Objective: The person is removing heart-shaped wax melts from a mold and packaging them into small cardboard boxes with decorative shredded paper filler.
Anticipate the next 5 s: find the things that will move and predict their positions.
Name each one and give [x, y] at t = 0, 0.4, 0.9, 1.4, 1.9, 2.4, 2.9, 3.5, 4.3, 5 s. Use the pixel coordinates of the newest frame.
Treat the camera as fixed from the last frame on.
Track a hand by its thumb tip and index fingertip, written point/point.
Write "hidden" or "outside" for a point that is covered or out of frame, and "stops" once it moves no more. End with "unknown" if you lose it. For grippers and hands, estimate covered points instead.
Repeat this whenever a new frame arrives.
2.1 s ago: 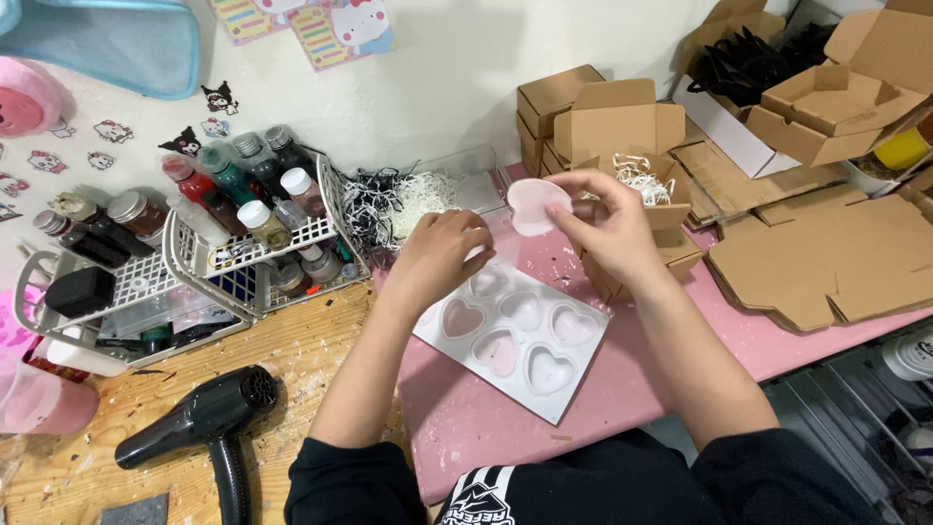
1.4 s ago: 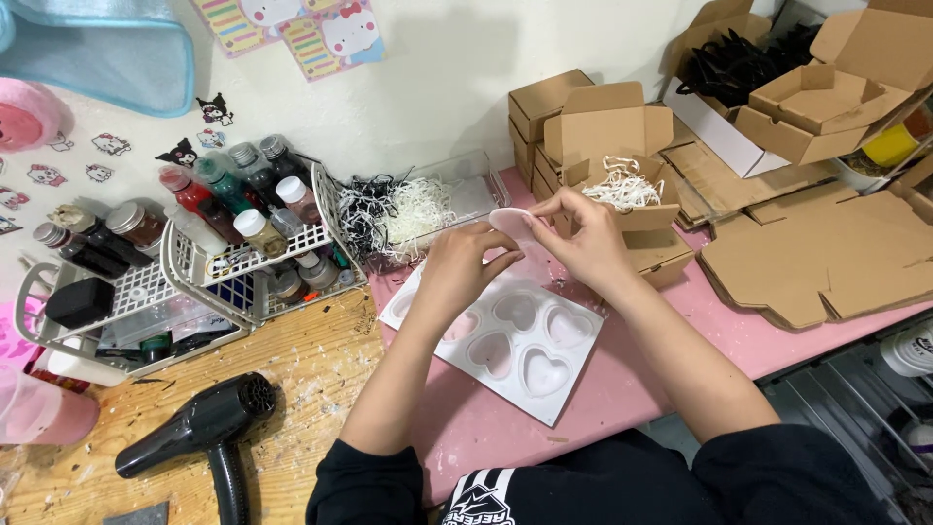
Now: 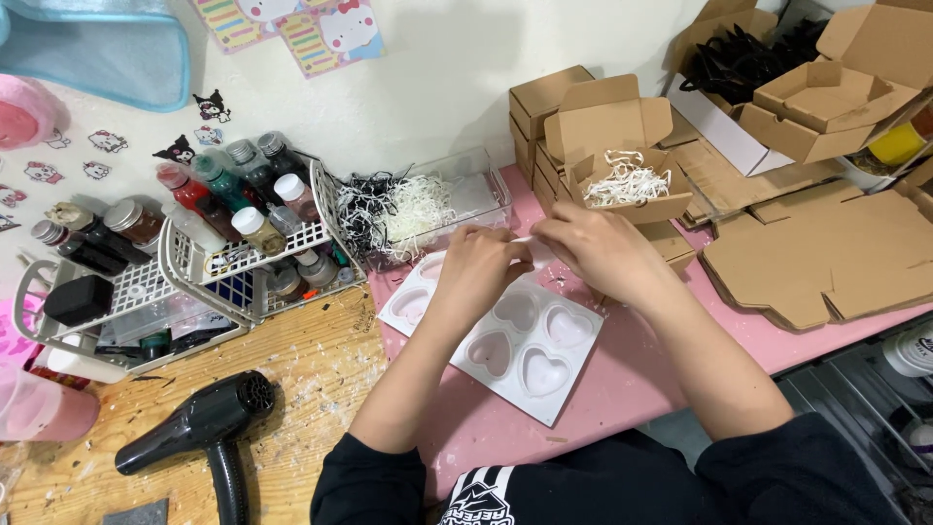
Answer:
pink heart-shaped wax melt: [525, 241] [546, 229] [571, 214] [596, 200] [622, 182] [607, 194] [581, 234] [560, 277] [552, 259] hidden
small clear plastic bag: [536, 257] [539, 257] [543, 249] [613, 179] [644, 174] [632, 190] [607, 234] [587, 274] [577, 256] hidden
small brown cardboard box: [621, 181] [621, 181] [621, 181] [621, 181] [621, 181] [632, 191] [612, 220] [590, 260] [582, 248] [586, 249]
left hand: [528, 269]/[522, 264] [530, 264]/[525, 255] [536, 248]/[523, 241] [571, 197]/[567, 168] [607, 173]/[603, 149] [626, 236]/[577, 154] [592, 279]/[571, 205] [580, 317]/[504, 224] [568, 292]/[516, 215] [564, 290]/[529, 227]
right hand: [549, 241]/[538, 227] [539, 234]/[531, 209] [546, 254]/[543, 204] [648, 177]/[663, 152] [665, 173]/[688, 149] [653, 191]/[693, 141] [646, 222]/[673, 165] [633, 228]/[627, 204] [656, 244]/[630, 217] [637, 259]/[626, 222]

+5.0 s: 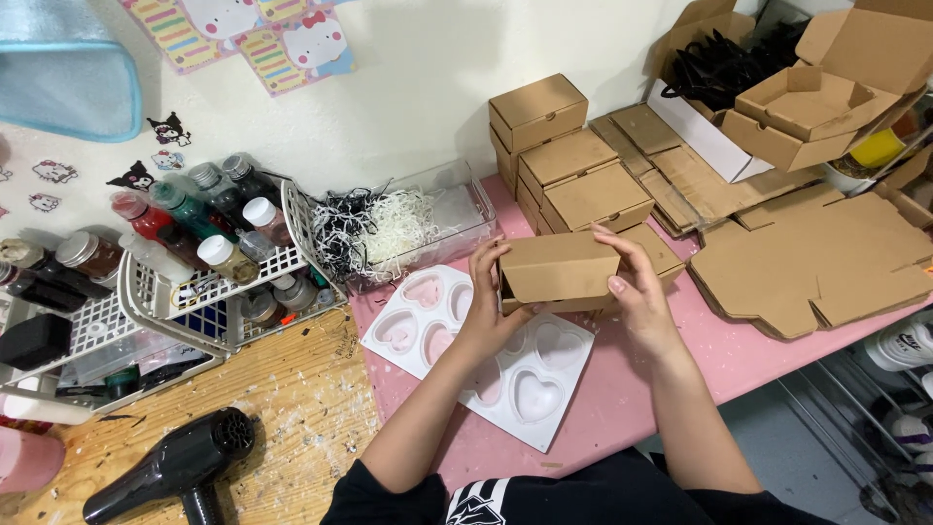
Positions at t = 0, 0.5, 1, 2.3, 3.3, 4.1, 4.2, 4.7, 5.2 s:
small brown cardboard box: [558, 271] [556, 269] [559, 268] [554, 150] stops
small brown cardboard box: [806, 101] [806, 101] [806, 101] [806, 101] [616, 169] [612, 227] [611, 226] [609, 193] [614, 235]
left hand: [542, 306]/[504, 244] [530, 286]/[513, 257] [545, 300]/[524, 263] [637, 278]/[639, 258] [600, 272]/[598, 248] [548, 315]/[550, 293] [548, 310]/[548, 288] [554, 311]/[549, 278] [558, 319]/[555, 288]
right hand: [612, 275]/[601, 236] [600, 275]/[593, 247] [592, 284]/[597, 262] [760, 139]/[790, 109] [674, 202]/[669, 192] [645, 274]/[646, 260] [645, 274]/[647, 260] [639, 234]/[634, 211] [646, 285]/[648, 272]

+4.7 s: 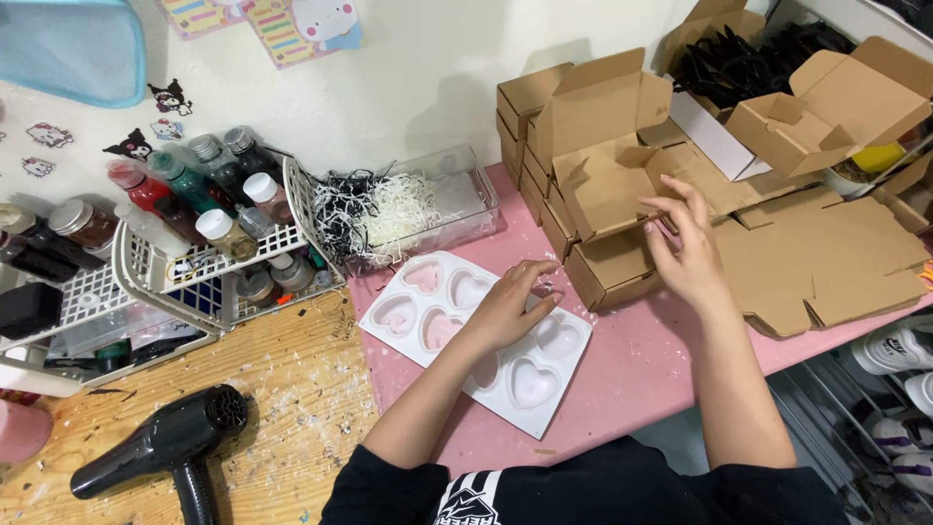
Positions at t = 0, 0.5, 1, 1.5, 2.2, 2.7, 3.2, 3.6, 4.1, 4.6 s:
small brown cardboard box: [620, 184] [623, 226] [603, 270] [533, 315] [513, 324] stops
bunch of white shredded paper: hidden hidden hidden hidden [398, 202] [408, 210] [433, 156] [456, 136] [463, 113] [541, 158]
left hand: [558, 299]/[555, 266] [562, 308]/[560, 276] [536, 295]/[530, 254] [475, 294]/[483, 279] [390, 233]/[381, 208] [408, 233]/[392, 191] [389, 222]/[386, 222] [422, 217]/[381, 163] [395, 192]/[394, 196] [396, 224]/[384, 183]
right hand: [648, 226]/[644, 203] [652, 277]/[655, 264] [620, 327]/[629, 296] [554, 371]/[564, 352] [470, 255]/[469, 229] [409, 221]/[409, 215] [475, 117]/[477, 106] [488, 115]/[488, 109] [500, 96]/[500, 91] [599, 157]/[583, 147]

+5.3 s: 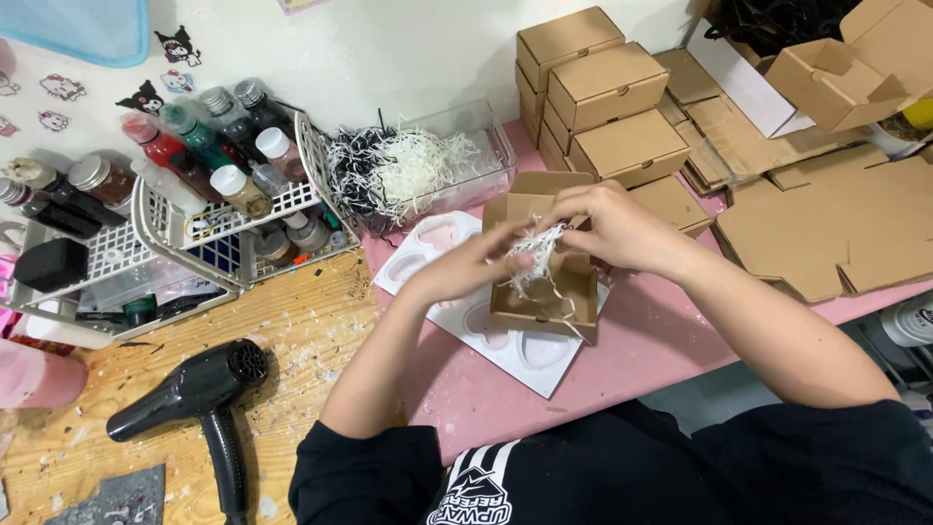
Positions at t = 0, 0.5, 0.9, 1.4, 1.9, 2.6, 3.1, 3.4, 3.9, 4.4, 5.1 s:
small brown cardboard box: [545, 284] [545, 284] [545, 284] [545, 284] [548, 285] [545, 288] [546, 287] [546, 285] [635, 233] [641, 163] [728, 210]
bunch of white shredded paper: [538, 254] [555, 264] [550, 240] [570, 272] [545, 294] [559, 291] [553, 300] [552, 302] [628, 249] [641, 171] [719, 213]
left hand: [528, 263]/[530, 225] [552, 305]/[536, 245] [540, 258]/[545, 216] [553, 279]/[575, 243] [514, 291]/[527, 271] [545, 293]/[544, 267] [528, 302]/[533, 267] [532, 299]/[540, 267] [503, 246]/[533, 245] [574, 276]/[593, 234] [617, 252]/[620, 210]
right hand: [558, 241]/[541, 233] [582, 256]/[575, 239] [578, 238]/[568, 220] [598, 280]/[588, 264] [577, 312]/[564, 288] [581, 273]/[565, 254] [589, 267]/[579, 250] [583, 294]/[587, 267] [689, 246]/[688, 220] [692, 135]/[690, 121] [794, 210]/[794, 202]

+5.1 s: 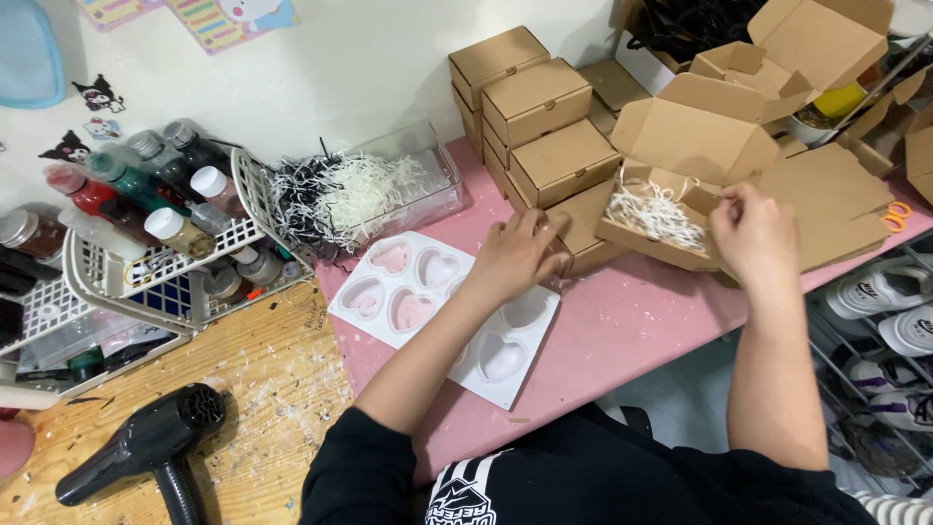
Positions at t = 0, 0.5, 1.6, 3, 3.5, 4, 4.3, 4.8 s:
small brown cardboard box: [536, 99] [536, 99] [580, 101] [502, 42] [482, 59] stops
small brown cardboard box: [666, 209] [639, 210] [680, 211] [585, 215] [573, 217] stops
bunch of white shredded paper: [656, 213] [631, 212] [669, 210] [587, 218] [572, 216] stops
white silicone heart mold: [446, 312] [446, 312] [446, 312] [446, 312] [446, 312] [446, 312] [447, 323] [471, 324]
left hand: [565, 258]/[564, 217] [555, 239]/[548, 199] [559, 143]/[545, 75] [508, 100]/[515, 55] [519, 276]/[529, 245] [444, 278]/[445, 250] [372, 267]/[352, 268] [421, 247]/[426, 227]
right hand: [724, 204]/[723, 197] [680, 220]/[684, 219] [722, 239]/[720, 229] [639, 160]/[639, 144] [535, 277]/[525, 258] [521, 323]/[517, 314] [521, 309]/[515, 282] [544, 326]/[545, 310]

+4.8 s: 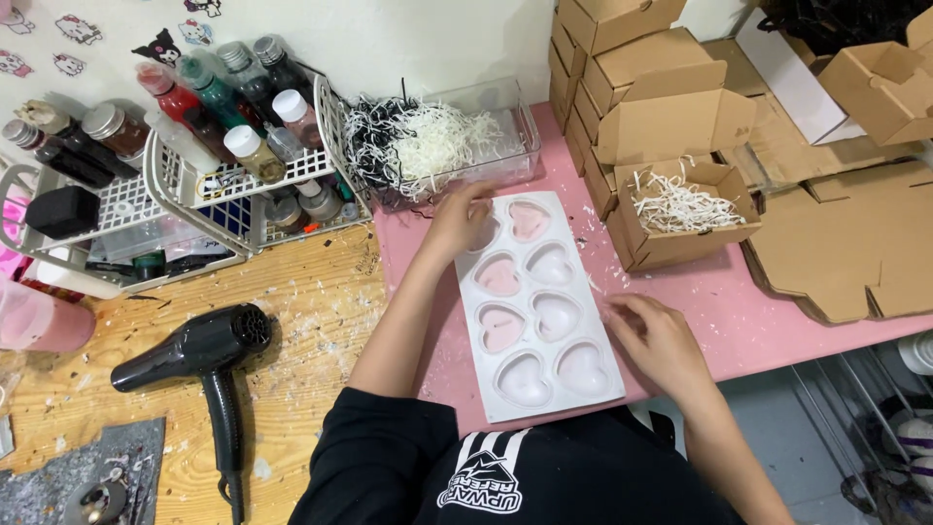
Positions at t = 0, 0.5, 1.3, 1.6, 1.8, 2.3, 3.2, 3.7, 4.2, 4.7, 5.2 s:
white silicone heart mold: [531, 299] [523, 308] [523, 308] [523, 308] [521, 304] [500, 297] [511, 312] stops
left hand: [488, 208]/[497, 188] [504, 234]/[502, 200] [419, 108]/[415, 56] [449, 201]/[426, 206] [466, 280]/[449, 295] [492, 233]/[487, 227] [476, 152]/[483, 148] [492, 133]/[481, 139] [483, 117]/[489, 124] [485, 119]/[480, 120] [495, 113]/[483, 102]
right hand: [609, 316]/[612, 300] [545, 252]/[540, 241] [544, 260]/[544, 242] [549, 263]/[548, 244] [558, 262]/[572, 242] [533, 346]/[534, 333] [524, 238]/[519, 228] [509, 151]/[503, 140] [498, 99]/[507, 118] [500, 118]/[511, 125] [530, 144]/[532, 147]

